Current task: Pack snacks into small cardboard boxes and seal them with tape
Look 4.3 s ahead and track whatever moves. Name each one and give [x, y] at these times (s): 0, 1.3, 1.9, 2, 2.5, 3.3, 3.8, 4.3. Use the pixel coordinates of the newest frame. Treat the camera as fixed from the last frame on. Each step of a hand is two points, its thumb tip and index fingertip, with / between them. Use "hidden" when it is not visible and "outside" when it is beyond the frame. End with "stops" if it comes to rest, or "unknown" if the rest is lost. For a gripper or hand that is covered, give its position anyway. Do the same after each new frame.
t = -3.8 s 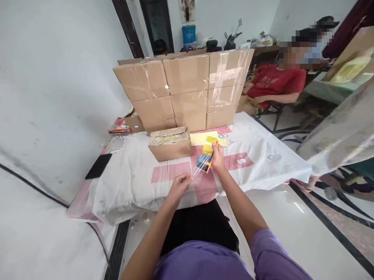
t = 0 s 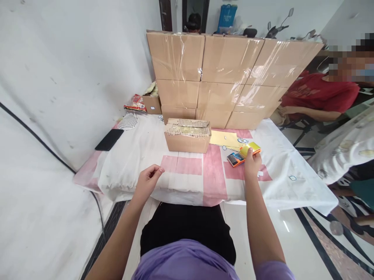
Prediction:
small cardboard box with torn corrugated flaps: [188, 136] [188, 136] [188, 136] [188, 136] [188, 136] [183, 136] [197, 134] hidden
strip of clear tape: [165, 170] [185, 127] [187, 126] [186, 127] [188, 129] hidden hidden hidden
left hand: [163, 169]/[162, 176] [182, 127]/[182, 136] [184, 131]/[185, 130] [187, 135]/[189, 132] [187, 137]/[189, 133] [178, 136]/[160, 126] [169, 135]/[158, 127] [178, 138]/[177, 132]
right hand: [252, 148]/[249, 154] [186, 121]/[188, 125] [190, 123]/[191, 128] [190, 124]/[191, 128] [189, 124]/[191, 127] [195, 148]/[207, 124] [218, 134]/[224, 123] unknown

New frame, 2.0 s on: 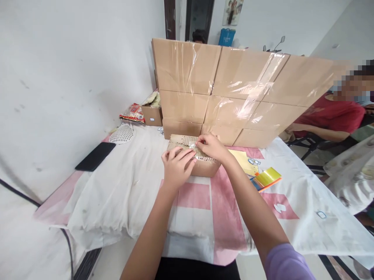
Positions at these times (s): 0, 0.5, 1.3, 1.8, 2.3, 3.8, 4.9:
small cardboard box with torn corrugated flaps: [196, 157] [196, 157] [189, 158] [206, 156] hidden [301, 145] [301, 145]
small cardboard box with tape-covered flaps: [153, 112] [153, 112] [153, 112] [153, 112] [153, 112] [155, 110] [188, 190]
left hand: [195, 158]/[196, 153] [194, 160]/[196, 155] [183, 158]/[161, 145] [172, 157]/[158, 146] [182, 159]/[181, 151] [153, 109]/[151, 107] [158, 172]/[159, 167]
right hand: [197, 143]/[198, 148] [196, 142]/[198, 147] [204, 176]/[217, 143] [234, 160]/[238, 144] unknown

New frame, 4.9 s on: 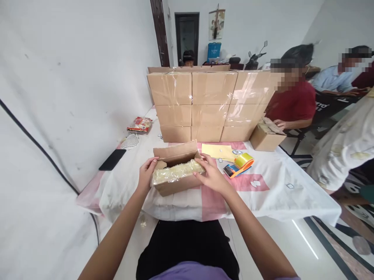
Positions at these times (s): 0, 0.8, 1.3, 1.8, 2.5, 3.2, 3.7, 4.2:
orange and blue tape dispenser with yellow roll: [239, 165] [239, 165] [239, 165] [239, 166] [227, 189] [226, 190] [226, 191] hidden
left hand: [156, 160]/[158, 159] [178, 181]/[179, 171] [176, 180]/[180, 172] [187, 180]/[190, 170] [223, 196]/[223, 200] [216, 207]/[211, 216] [211, 213]/[208, 221] [185, 186]/[185, 183]
right hand: [194, 173]/[192, 161] [194, 175]/[193, 167] [217, 174]/[220, 164] [239, 161]/[239, 162] [237, 186]/[222, 185] unknown

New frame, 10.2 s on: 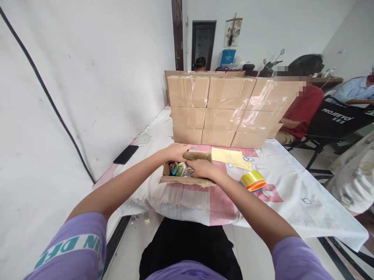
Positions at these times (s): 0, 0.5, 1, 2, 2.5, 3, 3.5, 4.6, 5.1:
colorful snack bag: [179, 169] [181, 169] [180, 170] [183, 165] [179, 165] [193, 162] [183, 161] [187, 166] [185, 168]
left hand: [186, 161]/[194, 149] [187, 157]/[194, 149] [167, 140]/[168, 138] [176, 185]/[171, 176] [160, 168]/[161, 169] [183, 167]/[190, 164] [194, 174]/[197, 170] [178, 158]/[179, 160] [188, 171]/[194, 169]
right hand: [194, 174]/[186, 168] [193, 172]/[186, 166] [193, 174]/[187, 167] [193, 169]/[187, 163] [191, 166]/[192, 161] [204, 161]/[202, 163] [199, 165]/[200, 166] [205, 179]/[203, 172] [207, 178]/[199, 166]

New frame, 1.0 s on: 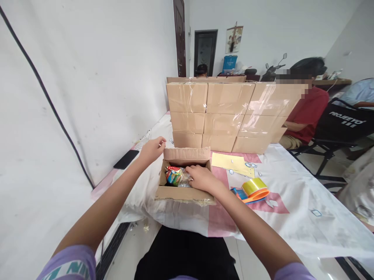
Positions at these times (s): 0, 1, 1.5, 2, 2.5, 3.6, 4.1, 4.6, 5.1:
colorful snack bag: [178, 177] [181, 171] [177, 171] [192, 169] [181, 168] [184, 172] [182, 175] stops
left hand: [165, 145]/[166, 144] [173, 192]/[168, 183] [158, 174]/[159, 175] [180, 174]/[187, 170] [192, 181]/[196, 176] [175, 164]/[177, 166] [186, 178]/[193, 176] [168, 174]/[172, 169] [159, 180]/[161, 166]
right hand: [191, 181]/[186, 174] [192, 175]/[185, 169] [189, 172]/[191, 167] [203, 167]/[201, 169] [198, 172]/[199, 172] [202, 186]/[201, 179] [204, 185]/[198, 173] [205, 183]/[198, 174] [204, 178]/[199, 169]

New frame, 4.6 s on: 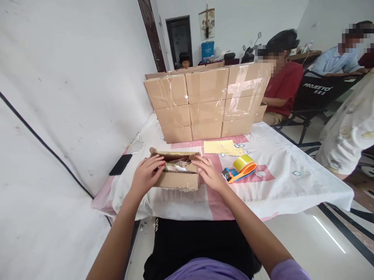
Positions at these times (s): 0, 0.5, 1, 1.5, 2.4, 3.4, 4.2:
orange and blue tape dispenser with yellow roll: [240, 170] [240, 170] [240, 170] [240, 170] [240, 170] [235, 168] [231, 166]
small cardboard box with tape-covered flaps: [175, 171] [176, 169] [175, 166] [177, 166] [179, 166] stops
left hand: [162, 167]/[165, 162] [155, 174]/[155, 162] [153, 173]/[148, 161] [156, 173]/[158, 164] [175, 169]/[176, 162] [185, 174]/[184, 162] [190, 168]/[191, 160]
right hand: [198, 168]/[191, 162] [196, 164]/[190, 157] [195, 158]/[192, 145] [196, 160]/[192, 146] [200, 159]/[197, 147] [237, 161]/[233, 164] [236, 162]/[232, 163]

